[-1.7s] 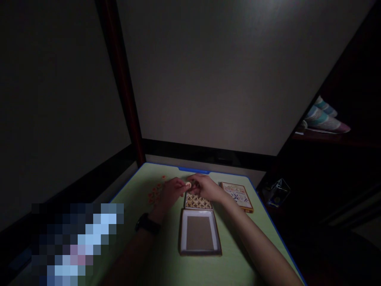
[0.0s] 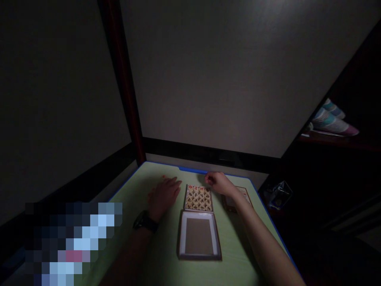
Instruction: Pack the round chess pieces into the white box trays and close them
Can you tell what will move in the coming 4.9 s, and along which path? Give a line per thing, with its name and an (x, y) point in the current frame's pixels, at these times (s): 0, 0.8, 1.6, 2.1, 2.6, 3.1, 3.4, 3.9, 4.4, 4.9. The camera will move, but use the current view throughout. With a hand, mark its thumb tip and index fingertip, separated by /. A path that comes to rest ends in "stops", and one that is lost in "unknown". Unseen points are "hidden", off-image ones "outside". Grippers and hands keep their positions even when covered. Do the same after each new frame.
round chess piece with red character: (178, 184) (193, 188) (207, 188) (207, 189) hidden hidden hidden hidden hidden hidden
left hand: (177, 188)/(181, 182) (191, 191)/(193, 187) (173, 196)/(171, 194) (172, 192)/(169, 193) (153, 175)/(153, 172) (169, 190)/(168, 191) (163, 183)/(163, 180) (146, 185)/(149, 187) (155, 188)/(155, 188) (157, 190)/(156, 191)
right hand: (214, 185)/(206, 185) (189, 190)/(190, 185) (208, 190)/(205, 187) (209, 190)/(206, 191) (208, 187)/(204, 185) (183, 193)/(179, 194) (177, 190)/(173, 189) (165, 184)/(160, 184) (167, 184)/(164, 183) (213, 192)/(209, 191)

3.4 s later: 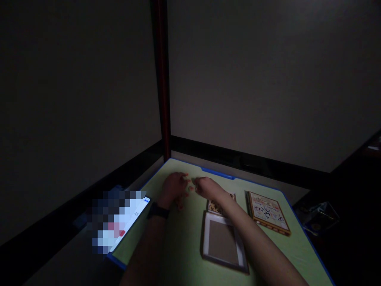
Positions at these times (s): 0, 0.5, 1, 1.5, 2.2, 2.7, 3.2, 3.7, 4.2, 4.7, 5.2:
round chess piece with red character: hidden hidden hidden hidden (203, 185) (212, 195) stops
left hand: (186, 181)/(186, 178) (171, 180)/(172, 182) (178, 184)/(178, 185) (180, 186)/(179, 187) (198, 181)/(198, 182) (214, 198)/(214, 198) (193, 181)/(192, 184) (180, 189)/(178, 192) (182, 191)/(181, 193) (182, 195)/(185, 193) (178, 190)/(179, 191)
right hand: (199, 189)/(195, 188) (188, 182)/(183, 181) (191, 182)/(187, 181) (237, 198)/(233, 196) (236, 192)/(231, 193) (236, 190)/(232, 193) (236, 189)/(232, 192) (239, 190)/(232, 191) (242, 192)/(234, 194) (241, 192)/(234, 194) (219, 193)/(210, 193)

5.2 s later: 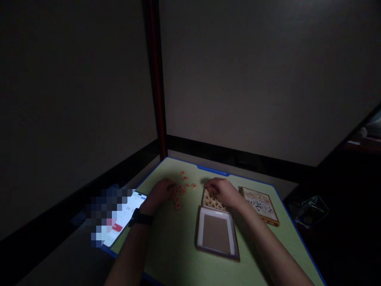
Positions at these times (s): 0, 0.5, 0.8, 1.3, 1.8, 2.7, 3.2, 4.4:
right hand: (214, 189)/(206, 189) (189, 187)/(185, 188) (185, 189)/(182, 190) (186, 203)/(183, 200) (188, 207)/(185, 205) (218, 194)/(214, 192) (224, 198)/(221, 199) (177, 202)/(173, 200)

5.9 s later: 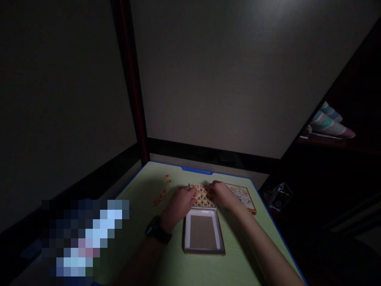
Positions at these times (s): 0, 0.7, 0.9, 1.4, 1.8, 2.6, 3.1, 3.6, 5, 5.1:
round chess piece with red character: (179, 188) (179, 188) (179, 188) (179, 188) (179, 188) (179, 187) (178, 188) (195, 187) hidden hidden
left hand: (193, 199)/(195, 199) (181, 186)/(182, 190) (156, 185)/(156, 190) (162, 198)/(162, 198) (161, 197)/(161, 198) (163, 202)/(162, 198) (163, 206)/(161, 197) (164, 205)/(161, 199) (165, 198)/(164, 197) (165, 197)/(164, 197)
right hand: (212, 193)/(209, 197) (213, 191)/(209, 195) (209, 191)/(205, 195) (177, 212)/(174, 215) (164, 215)/(158, 211) (182, 188)/(180, 190) (178, 189)/(175, 188) (197, 191)/(193, 190) (187, 186)/(180, 184) (179, 183)/(173, 179)

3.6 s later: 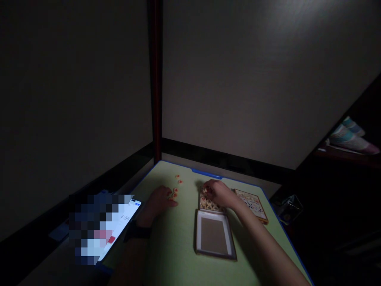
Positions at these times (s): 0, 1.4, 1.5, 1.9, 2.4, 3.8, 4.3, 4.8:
left hand: (174, 204)/(171, 198) (176, 197)/(174, 196) (175, 197)/(174, 196) (178, 191)/(174, 190) (179, 191)/(177, 191) (178, 191)/(176, 192) (180, 192)/(177, 193) (188, 196)/(185, 196)
right hand: (207, 193)/(203, 192) (198, 188)/(191, 185) (190, 185)/(184, 180) (175, 181)/(175, 179) unknown

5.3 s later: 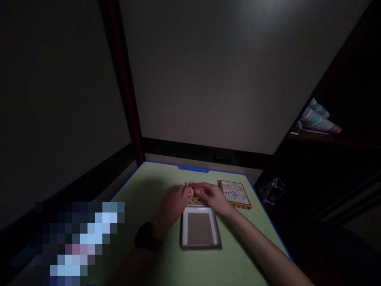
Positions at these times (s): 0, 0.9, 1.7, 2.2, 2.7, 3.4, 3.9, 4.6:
left hand: (189, 196)/(186, 194) (198, 206)/(196, 204) (172, 209)/(172, 205) (171, 201)/(172, 200) (171, 199)/(173, 196) (178, 197)/(181, 193) (187, 203)/(188, 200) (188, 199)/(181, 209)
right hand: (195, 192)/(192, 191) (206, 200)/(199, 203) (202, 201)/(194, 203) (201, 202)/(192, 203) (194, 198)/(191, 200) unknown

